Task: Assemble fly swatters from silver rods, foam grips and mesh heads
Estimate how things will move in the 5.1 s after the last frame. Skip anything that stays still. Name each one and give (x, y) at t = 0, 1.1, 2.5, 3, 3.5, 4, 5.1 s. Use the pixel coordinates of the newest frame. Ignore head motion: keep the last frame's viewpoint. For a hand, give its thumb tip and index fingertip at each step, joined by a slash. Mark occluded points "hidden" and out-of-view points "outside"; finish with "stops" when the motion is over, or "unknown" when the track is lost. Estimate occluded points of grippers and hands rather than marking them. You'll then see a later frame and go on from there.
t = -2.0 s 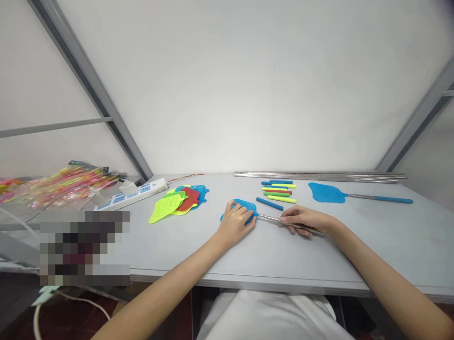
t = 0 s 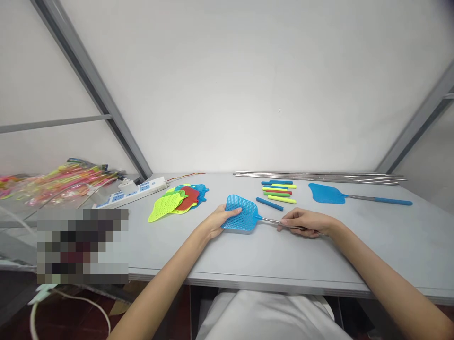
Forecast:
blue mesh swatter head: (240, 214) (244, 214) (223, 197) (214, 199) (216, 190) (217, 189) (197, 189)
silver metal rod: (292, 227) (293, 228) (275, 233) (266, 221) (266, 226) (267, 228) (252, 204)
blue foam grip: (270, 204) (270, 204) (270, 204) (270, 204) (266, 203) (274, 193) (280, 214)
left hand: (242, 209)/(245, 208) (246, 213)/(249, 210) (256, 226)/(266, 222) (249, 211)/(258, 207) (247, 207)/(257, 210) (245, 205)/(254, 210) (226, 194)/(234, 195)
right hand: (285, 221)/(281, 231) (281, 220)/(280, 235) (264, 221)/(251, 217) (274, 203)/(269, 200) (274, 204)/(270, 202) (278, 202)/(275, 193) (278, 210)/(268, 203)

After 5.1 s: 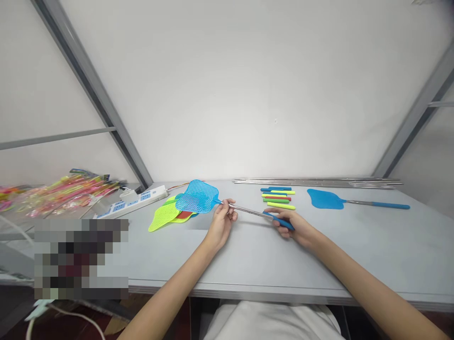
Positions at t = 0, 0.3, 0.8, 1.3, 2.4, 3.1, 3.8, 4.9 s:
blue mesh swatter head: (198, 197) (188, 201) (187, 203) (187, 203) (187, 202) (187, 199) (207, 198) (245, 155)
silver metal rod: (252, 212) (241, 208) (241, 208) (241, 209) (241, 209) (241, 210) (251, 216) (264, 194)
left hand: (227, 202)/(234, 202) (216, 200)/(222, 202) (215, 200)/(220, 203) (215, 201)/(221, 203) (215, 201)/(220, 203) (217, 200)/(221, 204) (237, 206)/(244, 212) (253, 170)/(262, 182)
right hand: (278, 217)/(268, 210) (274, 215)/(265, 210) (273, 219)/(263, 213) (273, 218)/(263, 213) (273, 217)/(263, 211) (272, 217)/(268, 222) (271, 221)/(262, 225) (274, 212)/(272, 220)

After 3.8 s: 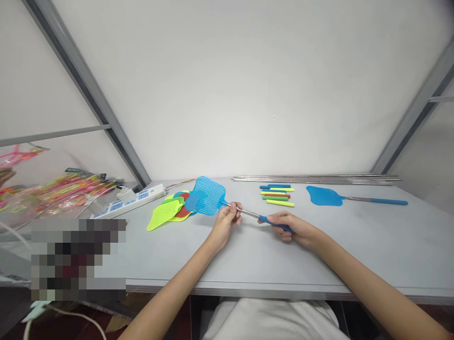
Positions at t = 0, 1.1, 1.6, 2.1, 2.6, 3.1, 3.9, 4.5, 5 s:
blue mesh swatter head: (206, 196) (244, 152) (255, 161) (270, 161) (270, 164) (260, 164) (246, 165) (243, 168) (242, 171)
silver metal rod: (250, 213) (263, 192) (272, 197) (281, 197) (281, 200) (276, 200) (269, 201) stops
blue foam grip: (277, 225) (273, 213) (279, 214) (284, 213) (285, 214) (283, 215) stops
left hand: (236, 204)/(243, 210) (252, 168)/(261, 179) (263, 175)/(271, 187) (279, 178)/(282, 189) (280, 181)/(283, 193) (270, 183)/(277, 194) (256, 178)/(267, 179) (254, 178)/(265, 184) (252, 179)/(261, 188)
right hand: (270, 219)/(261, 223) (274, 210)/(272, 218) (279, 212)/(280, 218) (284, 211)/(286, 219) (284, 209)/(288, 218) (281, 212)/(284, 220) (278, 209)/(279, 221) stops

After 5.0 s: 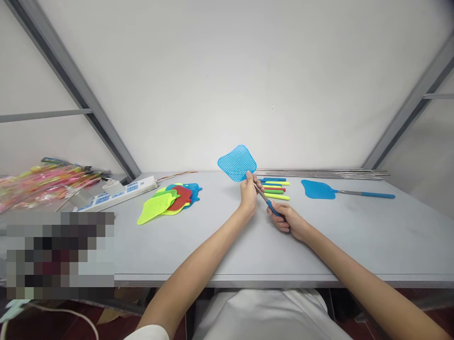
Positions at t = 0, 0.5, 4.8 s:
blue mesh swatter head: (238, 163) (238, 164) (317, 192)
silver metal rod: (262, 195) (263, 195) (349, 193)
left hand: (248, 171)/(257, 182) (249, 172)/(258, 182) (272, 204)/(277, 214)
right hand: (273, 203)/(271, 214) (274, 203)/(271, 214) (353, 178)/(348, 184)

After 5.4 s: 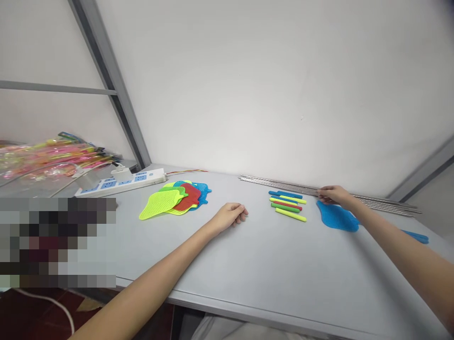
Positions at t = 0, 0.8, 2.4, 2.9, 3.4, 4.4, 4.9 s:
silver metal rod: hidden hidden (274, 225) (270, 219) (270, 207) (277, 196) (279, 198)
left hand: (246, 207)/(248, 215) (244, 207)/(247, 215) (263, 223)/(250, 228) (264, 218)/(256, 223) (255, 203)/(252, 208) (249, 194)/(252, 196) (250, 196)/(253, 195)

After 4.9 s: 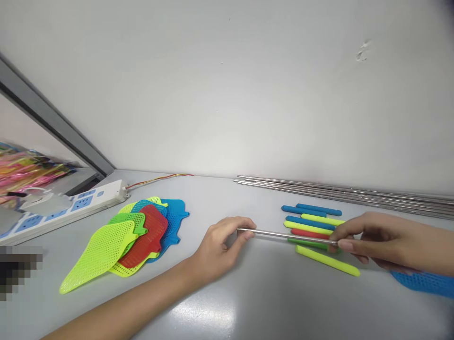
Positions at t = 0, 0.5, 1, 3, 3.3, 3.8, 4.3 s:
silver metal rod: (305, 239) (303, 256) (299, 263) (298, 270) (296, 269) (297, 278) (293, 283)
left hand: (248, 235)/(254, 229) (253, 253)/(250, 259) (252, 260)/(248, 266) (259, 262)/(251, 265) (258, 261)/(250, 265) (260, 271)/(251, 276) (263, 278)/(252, 283)
right hand: (347, 245)/(334, 244) (338, 256)/(340, 271) (329, 265)/(330, 285) (326, 279)/(327, 295) (322, 280)/(327, 296) (321, 283)/(323, 301) (313, 287)/(319, 308)

